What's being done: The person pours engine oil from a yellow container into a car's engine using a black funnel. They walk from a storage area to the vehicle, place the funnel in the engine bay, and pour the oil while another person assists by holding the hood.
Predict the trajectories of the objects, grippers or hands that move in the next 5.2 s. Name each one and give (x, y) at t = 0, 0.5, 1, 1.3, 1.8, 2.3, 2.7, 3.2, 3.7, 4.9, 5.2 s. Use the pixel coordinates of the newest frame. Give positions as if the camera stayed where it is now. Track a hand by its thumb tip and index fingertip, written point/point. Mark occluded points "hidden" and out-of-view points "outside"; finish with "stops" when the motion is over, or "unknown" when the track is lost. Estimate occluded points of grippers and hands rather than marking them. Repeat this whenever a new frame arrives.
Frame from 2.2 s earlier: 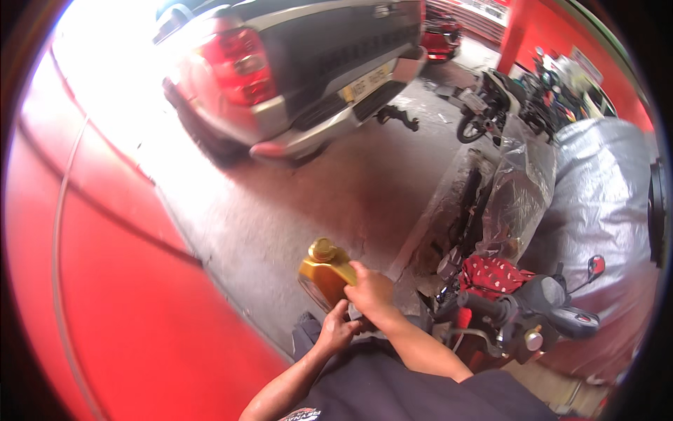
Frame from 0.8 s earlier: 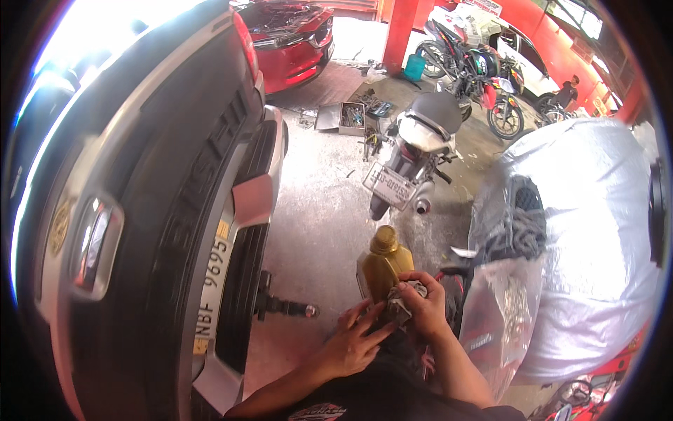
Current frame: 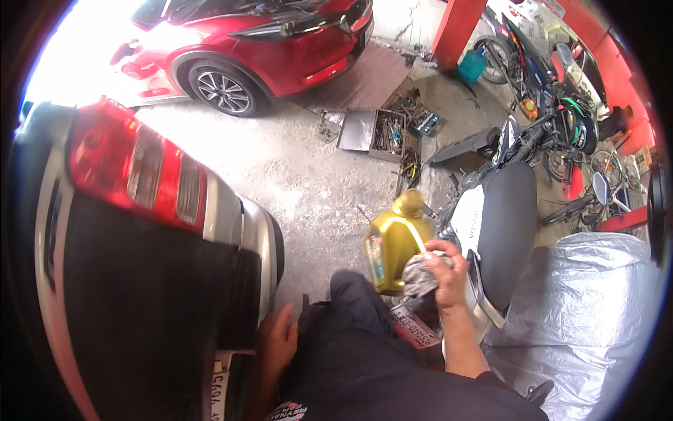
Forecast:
yellow engine oil jug: (399, 245) (445, 164) (441, 152) (444, 162) (459, 129) (457, 89) (458, 30) outside outside outside outside
gray cloth rag: (423, 274) (454, 143) (445, 108) (456, 110) (464, 86) (449, 13) outside outside outside hidden hidden
left hand: (293, 326)/(291, 309) (299, 145)/(299, 136) (317, 62)/(319, 63) (340, 42)/(342, 43) (373, 42)/(375, 44) (383, 33)/(384, 36) (390, 13)/(389, 14) (381, 0)/(380, 2) (386, 7)/(381, 10) (433, 40)/(435, 43) (437, 44)/(437, 45)
right hand: (430, 258)/(428, 251) (462, 129)/(463, 128) (463, 101)/(462, 100) (472, 105)/(470, 107) (470, 81)/(475, 86) (457, 43)/(463, 48) (434, 4)/(437, 8) outside outside outside outside

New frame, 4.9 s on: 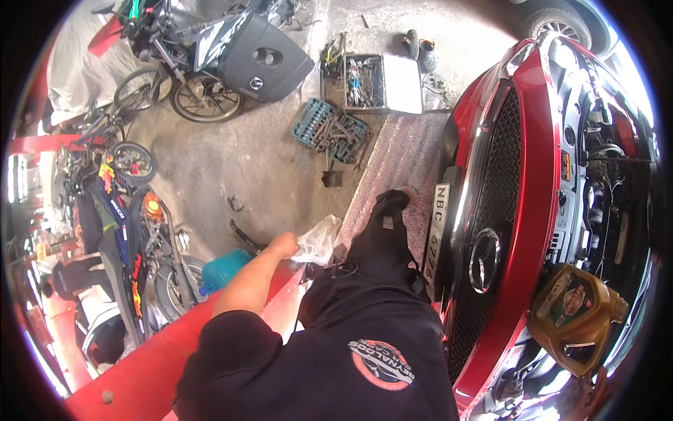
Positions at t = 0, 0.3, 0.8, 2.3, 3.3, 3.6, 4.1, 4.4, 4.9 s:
gray cloth rag: hidden hidden hidden hidden (259, 173) (258, 165) (278, 148) (232, 139) (258, 158)
black funnel with flexible spout: (248, 240) (248, 240) (248, 240) (265, 251) (265, 244) (250, 245) (202, 253) (238, 233) (228, 205)
left hand: (299, 249)/(295, 249) (289, 258)/(290, 259) (317, 293)/(315, 293) (271, 250)/(276, 255) (248, 269)/(246, 265) (229, 285)/(224, 288) (197, 312)/(191, 304) (208, 313)/(199, 309) (212, 248)/(186, 234)
right hand: (582, 341)/(597, 333) (583, 326)/(604, 314) (562, 301)/(597, 277) (412, 286)/(410, 290) (254, 159)/(255, 154) (250, 157)/(252, 157) (281, 121)/(268, 136) (223, 133)/(228, 130) (257, 143)/(250, 148)

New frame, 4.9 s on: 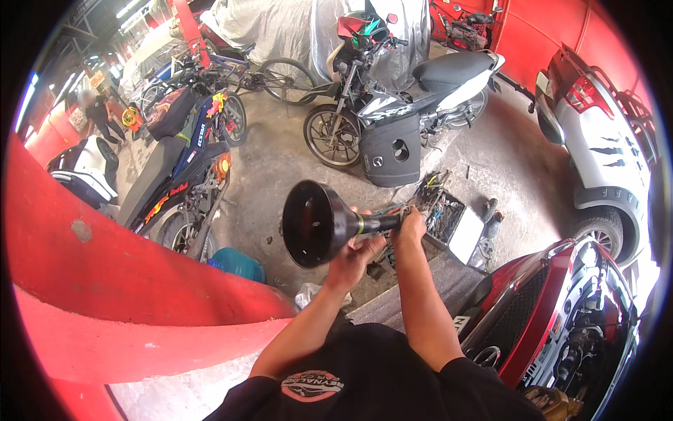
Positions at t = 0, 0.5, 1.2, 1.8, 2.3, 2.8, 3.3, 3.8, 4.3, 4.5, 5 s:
gray cloth rag: (404, 215) (423, 250) (464, 252) (456, 224) (409, 236) (366, 184) (421, 222) (414, 272) (394, 207) (408, 199) (480, 249)
black funnel with flexible spout: (339, 223) (336, 225) (315, 226) (327, 216) (287, 150) (274, 186) (249, 145) (255, 177) (266, 190) (305, 190) (431, 201)
left hand: (376, 238)/(358, 214) (378, 235)/(372, 219) (367, 245)/(364, 226) (374, 238)/(373, 217) (318, 177)/(316, 161) (313, 207)/(312, 191) (271, 171)/(271, 162) (278, 198)/(278, 186) (299, 214)/(300, 199) (334, 220)/(338, 203) (464, 241)/(475, 230)
right hand: (411, 206)/(405, 205) (435, 246)/(422, 240) (470, 245)/(463, 248) (464, 223)/(458, 220) (426, 229)/(414, 225) (371, 177)/(367, 173) (426, 212)/(427, 213) (423, 262)/(425, 258) (412, 203)/(410, 189) (408, 194)/(416, 191) (484, 235)/(482, 239)

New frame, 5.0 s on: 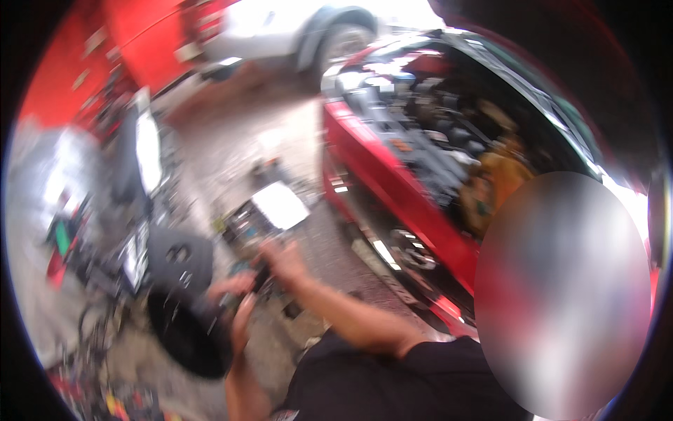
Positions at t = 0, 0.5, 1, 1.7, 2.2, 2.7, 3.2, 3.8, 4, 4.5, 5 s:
gray cloth rag: (269, 250) (287, 150) (229, 130) (268, 232) (231, 266) (183, 297) (167, 244) (403, 158) (427, 166) (424, 181) (412, 225)
black funnel with flexible spout: (200, 321) (257, 179) (229, 152) (189, 204) (211, 323) (192, 333) (174, 277) (263, 79) (410, 36) (485, 67) (503, 85)
left hand: (245, 305)/(234, 292) (244, 209)/(236, 203) (247, 165)/(239, 156) (180, 227)/(173, 221) (201, 335)/(191, 337) (191, 346)/(190, 353) (191, 306)/(186, 303) (285, 106)/(276, 87) (398, 79)/(395, 60) (479, 97)/(479, 93) (493, 105)/(492, 101)
right hand: (255, 245)/(260, 242) (310, 135)/(300, 123) (243, 132)/(238, 126) (281, 205)/(273, 210) (236, 245)/(223, 256) (179, 299)/(178, 296) (186, 303)/(166, 296) (393, 156)/(396, 143) (422, 160)/(426, 156) (426, 181)/(432, 184) (426, 239)/(434, 247)

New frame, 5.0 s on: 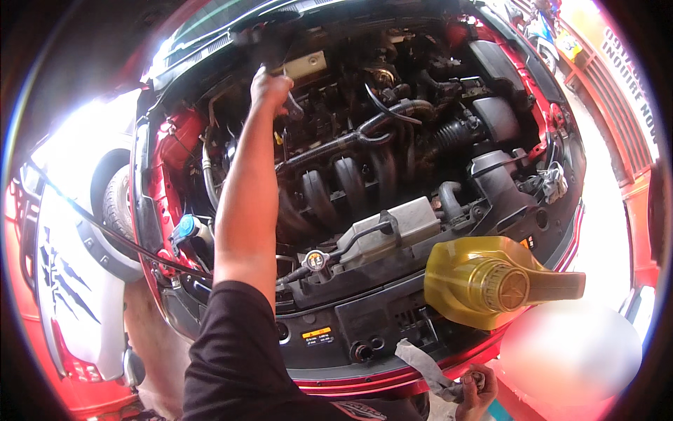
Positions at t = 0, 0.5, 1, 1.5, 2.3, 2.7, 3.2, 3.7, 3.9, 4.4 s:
gray cloth rag: (440, 377) (440, 375) (442, 375) (448, 376) (448, 370) (447, 371) (443, 371) (455, 366) (462, 363) (369, 340)
black funnel with flexible spout: (269, 47) (270, 64) (319, 50) (331, 49) (281, 83) (350, 91) (351, 88) (361, 93) stops
left hand: (292, 83)/(282, 76) (303, 93)/(295, 86) (314, 92)/(303, 86) (311, 103)/(305, 96) (297, 118)/(300, 102) (318, 111)/(307, 98) (319, 108)/(303, 91) (309, 132)/(274, 113) (309, 209)/(274, 185) (193, 250)/(193, 242)
right hand: (466, 377)/(475, 363) (468, 379)/(472, 370) (471, 379)/(477, 369) (478, 377)/(481, 369) (478, 374)/(478, 368) (478, 374)/(479, 368) (475, 374)/(478, 368) (482, 366)/(487, 355) (487, 364)/(486, 351) (366, 319)/(368, 283)

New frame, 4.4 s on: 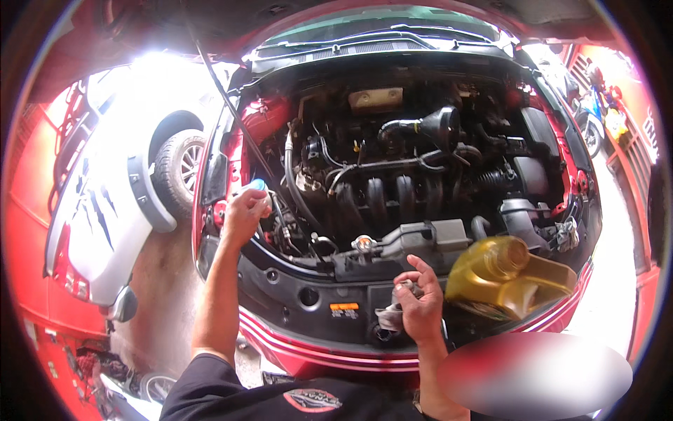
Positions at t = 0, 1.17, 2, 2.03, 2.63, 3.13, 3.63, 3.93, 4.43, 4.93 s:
gray cloth rag: (395, 313) (453, 174) (389, 103) (390, 102) (407, 103) (413, 111) (452, 135) (453, 134) (396, 219) (357, 263)
black funnel with flexible spout: (432, 127) (432, 127) (371, 82) (369, 83) (377, 80) (382, 74) (418, 102) (417, 95) stops
yellow-handled oil dipstick: (356, 146) (356, 146) (356, 146) (356, 146) (356, 146) (356, 146) (356, 146) (361, 151) (359, 139) (303, 129)
left hand: (267, 201)/(268, 196) (361, 154)/(363, 151) (384, 135)/(381, 119) (388, 134)/(385, 120) (392, 139)/(384, 122) (359, 147)/(354, 124) (344, 157)/(347, 138) (354, 154)/(362, 147) (354, 138)/(351, 136) (291, 139)/(291, 133)
right hand: (399, 292)/(409, 264) (455, 156)/(477, 152) (384, 83)/(378, 76) (384, 83)/(376, 76) (399, 88)/(393, 76) (412, 92)/(418, 64) (451, 112)/(471, 104) (458, 112)/(478, 106) (402, 200)/(406, 197) (369, 243)/(367, 239)

